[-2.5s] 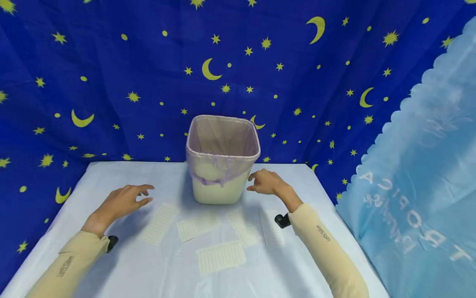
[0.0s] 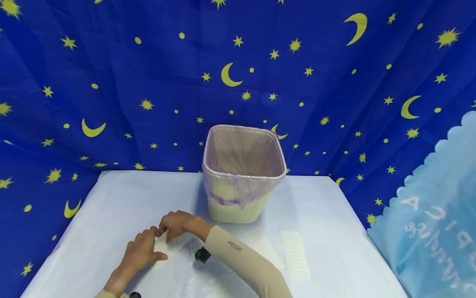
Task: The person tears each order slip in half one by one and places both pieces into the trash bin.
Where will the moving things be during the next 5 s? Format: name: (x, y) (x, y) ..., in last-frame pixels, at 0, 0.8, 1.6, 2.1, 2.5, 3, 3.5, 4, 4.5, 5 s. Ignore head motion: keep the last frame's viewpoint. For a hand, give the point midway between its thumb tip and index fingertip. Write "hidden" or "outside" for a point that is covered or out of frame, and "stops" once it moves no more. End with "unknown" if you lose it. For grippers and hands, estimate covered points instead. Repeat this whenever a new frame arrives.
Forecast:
white lined order slip: (168, 246) (200, 239) (244, 237) (239, 241) (232, 243) (224, 241) (227, 236) (228, 236) (232, 236) (233, 235)
left hand: (162, 248) (196, 233) (239, 232) (231, 236) (224, 232) (218, 231) (218, 231) (225, 232) (225, 235) (229, 232)
right hand: (163, 242) (201, 228) (244, 228) (240, 232) (237, 229) (229, 227) (226, 225) (226, 229) (232, 231) (232, 228)

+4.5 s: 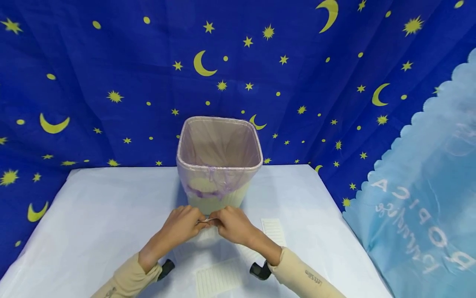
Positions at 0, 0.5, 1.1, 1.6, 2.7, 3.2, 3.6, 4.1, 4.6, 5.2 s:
left hand: (203, 229) (207, 226) (209, 229) (206, 235) (209, 238) (213, 234) (213, 232) (211, 231) stops

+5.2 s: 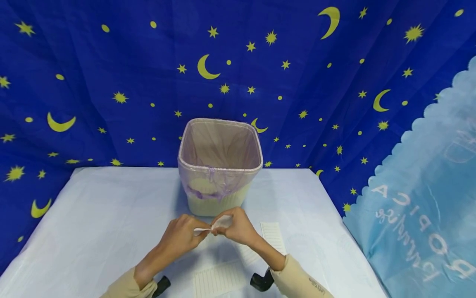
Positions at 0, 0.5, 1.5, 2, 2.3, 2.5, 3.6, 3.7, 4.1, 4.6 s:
white lined order slip: (212, 226) (212, 227) (218, 215) (221, 195) (223, 180) (223, 167) (221, 151) (220, 152) (217, 155) (217, 160)
left hand: (208, 232) (207, 232) (209, 218) (211, 196) (212, 177) (211, 163) (209, 144) (209, 146) (205, 152) (205, 155)
right hand: (210, 230) (212, 227) (220, 208) (226, 193) (231, 175) (238, 165) (229, 143) (230, 146) (228, 152) (228, 156)

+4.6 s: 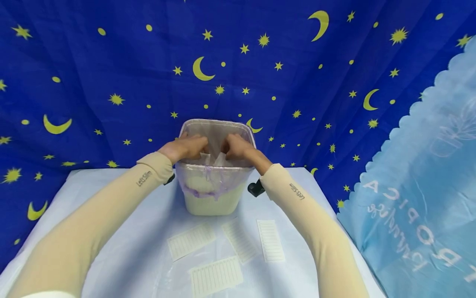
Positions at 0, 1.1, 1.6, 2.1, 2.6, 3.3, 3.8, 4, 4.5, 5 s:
left hand: (201, 154) (207, 158) (201, 157) (200, 177) (194, 198) (191, 220) (184, 228) (182, 233) (182, 239) (182, 241)
right hand: (224, 155) (220, 157) (212, 161) (204, 179) (197, 197) (192, 216) (190, 227) (188, 230) (187, 235) (188, 240)

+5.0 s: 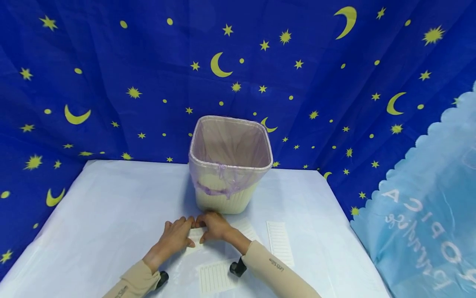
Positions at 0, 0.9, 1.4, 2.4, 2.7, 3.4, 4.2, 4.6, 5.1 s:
white lined order slip: (198, 238) (199, 235) (200, 233) (208, 237) stops
left hand: (192, 237) (192, 234) (194, 228) (200, 228) (199, 229) (196, 232) (205, 237) (201, 241) (206, 238)
right hand: (197, 237) (197, 234) (200, 223) (212, 223) (214, 225) (209, 229) (209, 235) stops

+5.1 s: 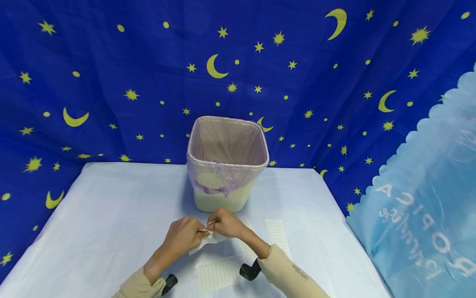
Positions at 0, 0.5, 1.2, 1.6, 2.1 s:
white lined order slip: (208, 237) (211, 233) (208, 231) (209, 229) (211, 227)

